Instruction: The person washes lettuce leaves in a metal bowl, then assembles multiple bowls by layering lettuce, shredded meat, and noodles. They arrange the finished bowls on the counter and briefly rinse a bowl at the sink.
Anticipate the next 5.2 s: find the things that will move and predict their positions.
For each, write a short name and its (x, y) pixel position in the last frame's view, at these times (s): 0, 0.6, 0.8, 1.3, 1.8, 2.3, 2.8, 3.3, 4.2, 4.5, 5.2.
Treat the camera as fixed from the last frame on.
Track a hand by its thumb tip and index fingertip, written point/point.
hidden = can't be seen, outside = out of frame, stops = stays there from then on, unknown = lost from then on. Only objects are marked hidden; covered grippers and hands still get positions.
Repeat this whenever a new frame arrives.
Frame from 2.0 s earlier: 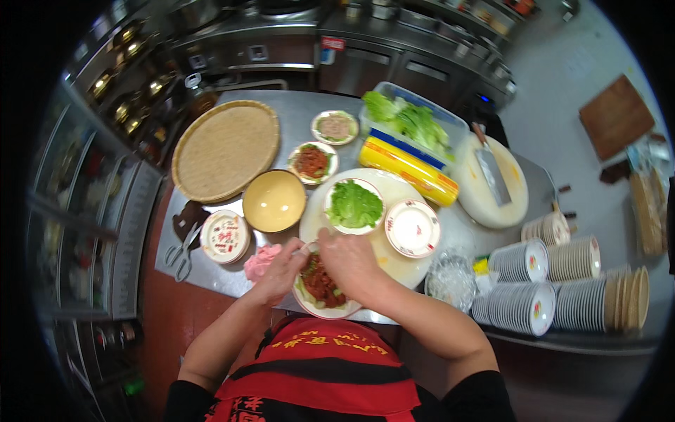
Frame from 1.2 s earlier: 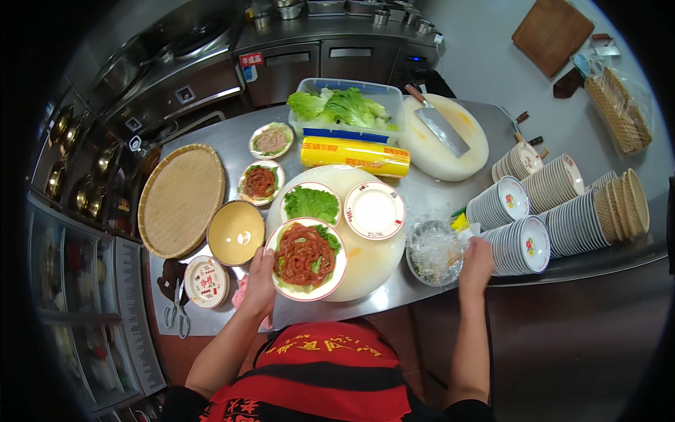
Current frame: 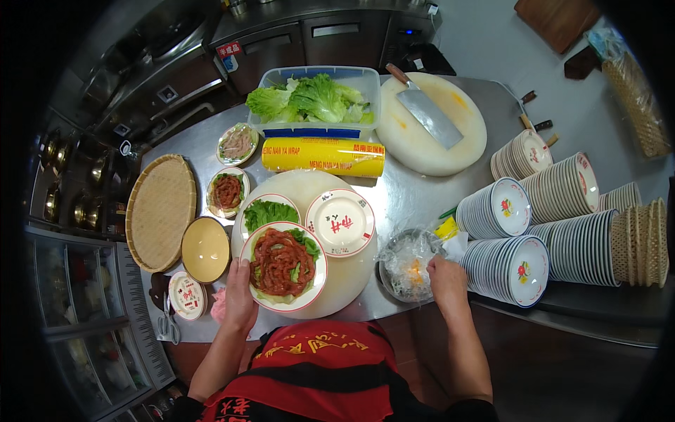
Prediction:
red-rimmed plate with wilted lettuce: (284, 266) (272, 265) (271, 261) (267, 262) (274, 263) (264, 273) (289, 285) (292, 291) (286, 291) stops
piece of clear plastic wrap: (416, 258) (417, 257) (402, 260) (409, 256) (412, 262) (409, 261) (371, 275) stops
red marinated meat strip: hidden hidden hidden hidden hidden hidden hidden hidden (284, 289) (279, 286) (200, 395)
left hand: (244, 261)/(254, 259) (236, 263)/(245, 258) (235, 259)/(245, 255) (231, 262)/(241, 258) (235, 260)/(245, 259) (227, 275)/(237, 271) (262, 285)/(269, 293) (270, 288)/(276, 294) (273, 287)/(265, 274) (280, 302)/(283, 278) (217, 411)/(217, 395)
right hand: (426, 267)/(429, 265) (403, 263)/(402, 259) (408, 251)/(409, 248) (413, 219)/(416, 219) (423, 270)/(424, 272) (433, 240)/(437, 229) (420, 250)/(420, 239) (308, 276)/(309, 269) (296, 280)/(300, 278) (274, 285)/(277, 281) outside

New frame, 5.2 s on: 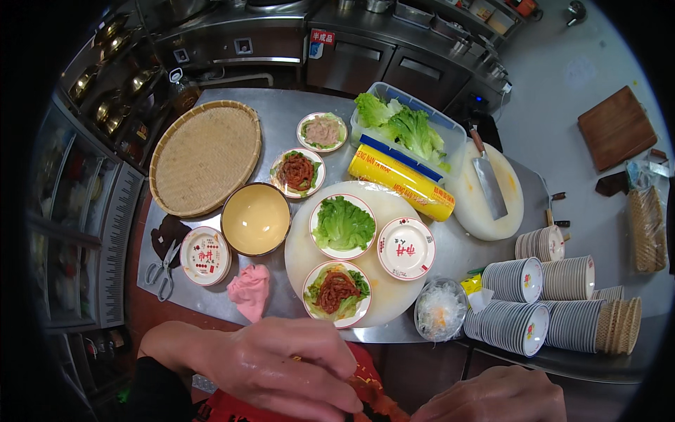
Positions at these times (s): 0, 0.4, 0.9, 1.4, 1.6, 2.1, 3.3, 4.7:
red marinated meat strip: (371, 399) (391, 367) (354, 197) (346, 204) (346, 202) (348, 213) (340, 208) (351, 209)
left hand: (327, 418)/(359, 397) (349, 392)/(369, 374) (334, 211)/(335, 213) (328, 211)/(330, 214) (329, 211)/(330, 213) (332, 216)/(330, 217) (336, 218)/(323, 209) (337, 217)/(336, 210)
right hand: outside (430, 418)/(439, 403) (375, 202)/(373, 203) (362, 203)/(359, 206) (361, 200)/(358, 203) (367, 214)/(366, 216) (349, 211)/(347, 203) (369, 235)/(366, 227)

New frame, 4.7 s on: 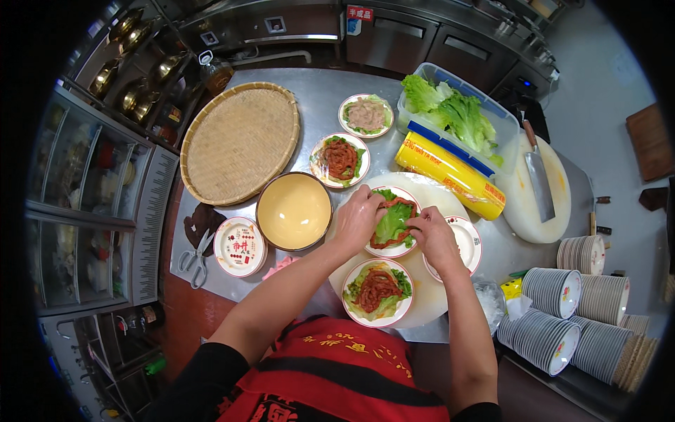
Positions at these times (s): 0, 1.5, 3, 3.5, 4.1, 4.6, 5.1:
red marinated meat strip: hidden (381, 292) (420, 188) (419, 192) (422, 202) (414, 216) (415, 217)
left hand: (382, 210)/(381, 203) (371, 301)/(377, 284) (387, 214)/(388, 205) (374, 193)/(373, 188) (380, 196)/(375, 190) (379, 211)/(381, 204) (394, 199)/(389, 194)
right hand: (415, 231)/(412, 223) (400, 299)/(402, 291) (457, 196)/(461, 186) (459, 198)/(463, 196) (463, 209)/(467, 208) (449, 220)/(453, 218) (436, 236)/(442, 233)

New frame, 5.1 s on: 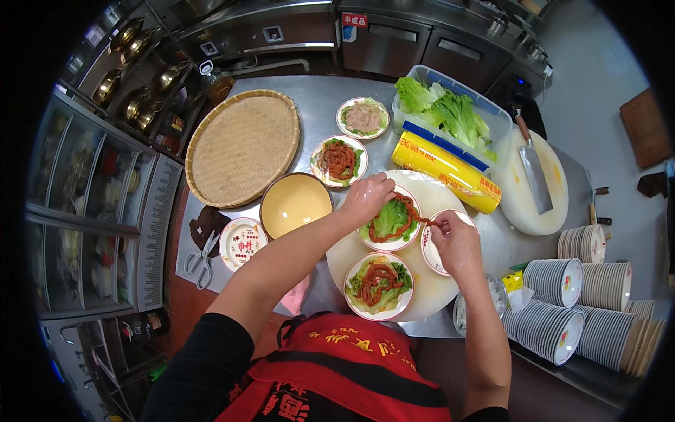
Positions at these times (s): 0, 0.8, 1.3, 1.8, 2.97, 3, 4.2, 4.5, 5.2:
red marinated meat strip: (412, 212) (401, 206) (382, 212) (391, 202) stops
red marinated meat strip: hidden hidden hidden hidden hidden hidden (378, 278) (378, 278) (376, 293)
left hand: (392, 196)/(387, 192) (376, 203)/(379, 196) (366, 215)/(373, 207) (367, 229)/(379, 224) (364, 216)/(370, 212) (363, 216)/(370, 212) (391, 391)/(400, 386) (362, 282)/(364, 273) (371, 302)/(374, 285)
right hand: (433, 228)/(438, 225) (401, 238)/(401, 237) (386, 223)/(385, 216) (397, 242)/(394, 234) (375, 241)/(377, 233) (374, 241)/(376, 233) (433, 366)/(427, 364) (414, 292)/(414, 281) (386, 294)/(387, 286)

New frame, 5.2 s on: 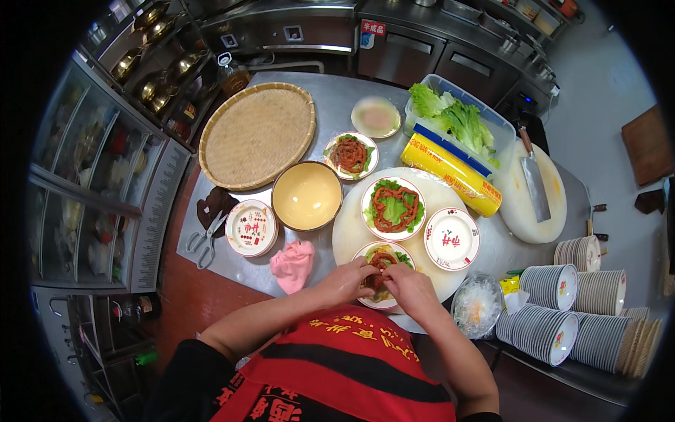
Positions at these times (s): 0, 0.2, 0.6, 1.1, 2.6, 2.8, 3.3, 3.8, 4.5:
red marinated meat strip: (380, 277) (384, 264) (405, 226) (400, 180) (397, 195) (405, 192) (408, 189) (398, 200) (396, 200)
left hand: (371, 292)/(375, 276) (379, 281)/(381, 268) (391, 244)/(394, 235) (387, 191)/(388, 187) (386, 203)/(387, 196) (400, 211)/(396, 195) (403, 188)/(407, 188) (390, 187)/(393, 188) (385, 202)/(382, 196)
right hand: (387, 283)/(389, 276) (396, 269)/(399, 261) (426, 228)/(427, 222) (414, 184)/(413, 184) (404, 205)/(403, 201) (410, 192)/(408, 189) (408, 199)/(406, 190) (404, 206)/(399, 202) (406, 213)/(410, 204)

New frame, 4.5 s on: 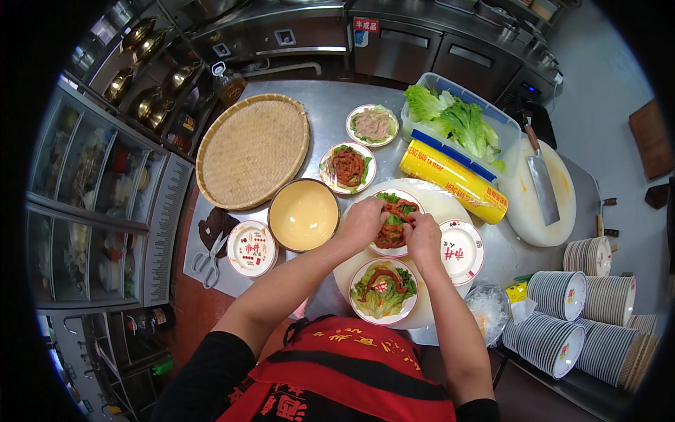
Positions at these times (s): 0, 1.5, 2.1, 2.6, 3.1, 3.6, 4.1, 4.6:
red marinated meat strip: (386, 272) (390, 275) (402, 207) (399, 213) (397, 219) (398, 225) stops
left hand: (385, 215)/(382, 209) (381, 282)/(379, 274) (397, 205)/(395, 205) (389, 215)/(390, 208) (389, 217)/(393, 212) (380, 227)/(392, 220) (377, 232)/(389, 222) (375, 242)/(390, 235)
right hand: (407, 225)/(412, 216) (397, 279)/(398, 271) (412, 212)/(413, 206) (410, 218)/(412, 210) (408, 221)/(407, 215) (411, 232)/(406, 225) (414, 240)/(415, 222) (415, 239)/(412, 224)

